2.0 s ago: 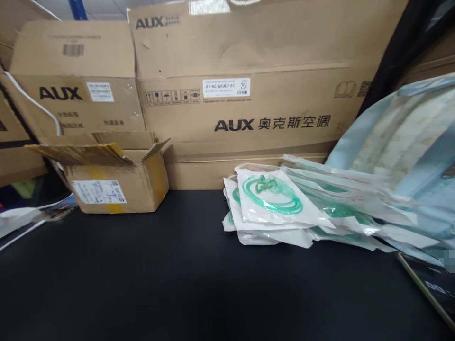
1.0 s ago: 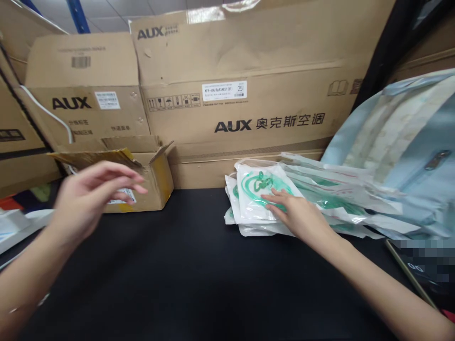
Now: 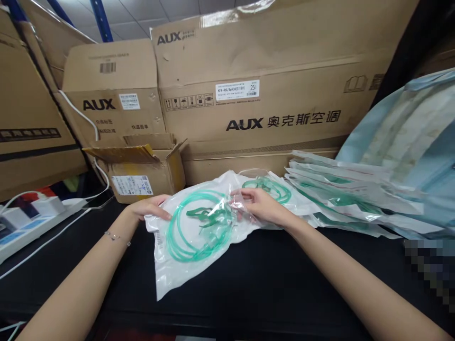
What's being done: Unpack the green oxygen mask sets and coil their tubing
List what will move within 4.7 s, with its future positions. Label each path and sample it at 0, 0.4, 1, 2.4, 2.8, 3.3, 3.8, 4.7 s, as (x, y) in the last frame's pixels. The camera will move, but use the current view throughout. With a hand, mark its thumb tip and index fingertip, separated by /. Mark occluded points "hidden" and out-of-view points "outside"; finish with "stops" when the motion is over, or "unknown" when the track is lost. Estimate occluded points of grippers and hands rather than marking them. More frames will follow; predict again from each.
white and clear plastic pouch: (198, 233) (201, 244) (203, 231) (134, 244) (121, 238) (117, 235) stops
green oxygen mask with tubing: (201, 225) (205, 237) (219, 219) (203, 193) (201, 196) (205, 197) stops
white and clear plastic pouch: (276, 192) (276, 192) (276, 192) (276, 192) (276, 192) (276, 192) (273, 180) (217, 220)
green oxygen mask with tubing: (269, 189) (269, 189) (269, 189) (269, 189) (269, 189) (269, 189) (272, 179) (217, 217)
left hand: (170, 219)/(182, 209) (177, 225)/(188, 217) (169, 217)/(178, 209) (136, 227)/(142, 212) (125, 229)/(135, 212) (189, 210)/(192, 196) (259, 192)/(250, 198) (188, 200)/(193, 191)
right hand: (231, 202)/(228, 196) (226, 224)/(239, 223) (231, 209)/(224, 202) (204, 191)/(217, 184) (201, 213)/(207, 196) (228, 202)/(225, 189) (257, 194)/(260, 192) (255, 196)/(247, 196)

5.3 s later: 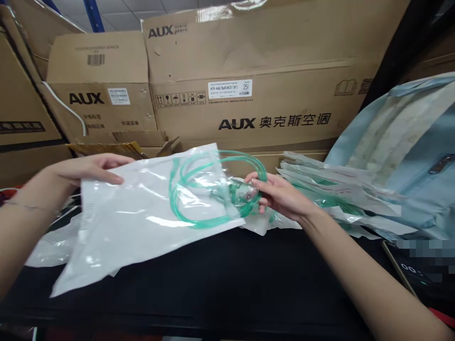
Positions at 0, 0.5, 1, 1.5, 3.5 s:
white and clear plastic pouch: (142, 214) (97, 228) (98, 228) (99, 230) hidden
green oxygen mask with tubing: (220, 189) (191, 198) (196, 197) stops
white and clear plastic pouch: (266, 220) (266, 220) (238, 200) (251, 204) (106, 222)
green oxygen mask with tubing: hidden (240, 203) (242, 197) (243, 198) (181, 212)
white and clear plastic pouch: hidden hidden hidden (295, 218) (261, 206)
left hand: (129, 182)/(143, 171) (100, 203)/(105, 204) unknown
right hand: (246, 182)/(244, 184) (207, 183)/(209, 185) (229, 213)/(235, 195) (238, 202)/(237, 195) (247, 189)/(247, 183)

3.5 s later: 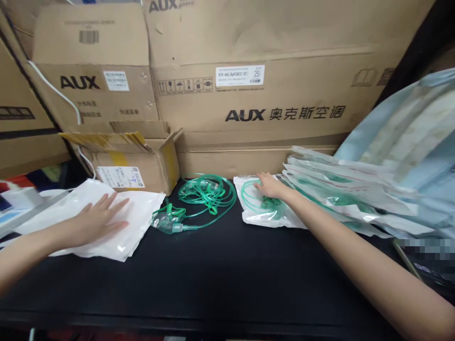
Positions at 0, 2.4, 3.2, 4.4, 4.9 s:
white and clear plastic pouch: (269, 203) (92, 219) (83, 211) stops
green oxygen mask with tubing: (263, 199) (215, 187) (230, 193) hidden hidden
white and clear plastic pouch: hidden (334, 166) (318, 143) (217, 222) (205, 213)
green oxygen mask with tubing: hidden hidden (317, 145) (217, 216) (208, 205)
white and clear plastic pouch: hidden hidden (317, 155) (271, 225) (271, 225)
left hand: (126, 212)/(128, 197) (71, 201)/(48, 191) (232, 221)/(234, 208) (228, 174)/(221, 171) (198, 195)/(194, 174)
right hand: (253, 185)/(253, 179) (223, 168)/(224, 172) (343, 142)/(329, 133) (245, 184)/(246, 177) (240, 164)/(235, 170)

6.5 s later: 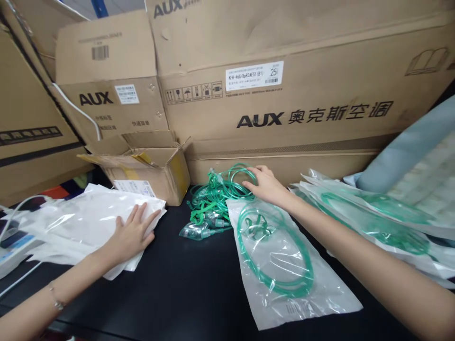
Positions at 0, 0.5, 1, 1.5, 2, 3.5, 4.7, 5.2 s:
white and clear plastic pouch: (96, 224) (83, 227) (78, 227) (81, 229) (92, 232) (87, 240) hidden hidden
white and clear plastic pouch: (286, 262) (286, 262) (286, 262) (286, 262) (286, 262) (234, 205) hidden (92, 235)
green oxygen mask with tubing: (274, 249) (274, 249) (274, 249) (274, 249) (274, 249) (241, 202) (240, 195) (223, 201)
small open cardboard box with yellow tape: (144, 173) (144, 173) (124, 174) (120, 172) (116, 172) stops
left hand: (152, 230)/(160, 211) (135, 232)/(156, 210) (128, 228)/(150, 210) (144, 231)/(150, 205) (159, 196)/(165, 191) (215, 173)/(218, 154) unknown
right hand: (244, 182)/(246, 168) (182, 193)/(191, 174) (156, 188)/(164, 176) (156, 190)/(161, 176) (276, 168)/(259, 156) (293, 201)/(290, 199) (264, 181)/(261, 183) (228, 196)/(236, 169)

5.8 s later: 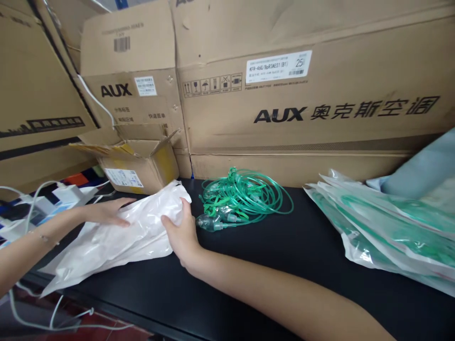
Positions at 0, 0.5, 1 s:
white and clear plastic pouch: (127, 234) (141, 167) (140, 178)
left hand: (129, 221)/(136, 204) (138, 185)/(134, 171) (149, 213)/(141, 189)
right hand: (162, 220)/(178, 199) (202, 147)/(217, 129) (152, 186)/(183, 141)

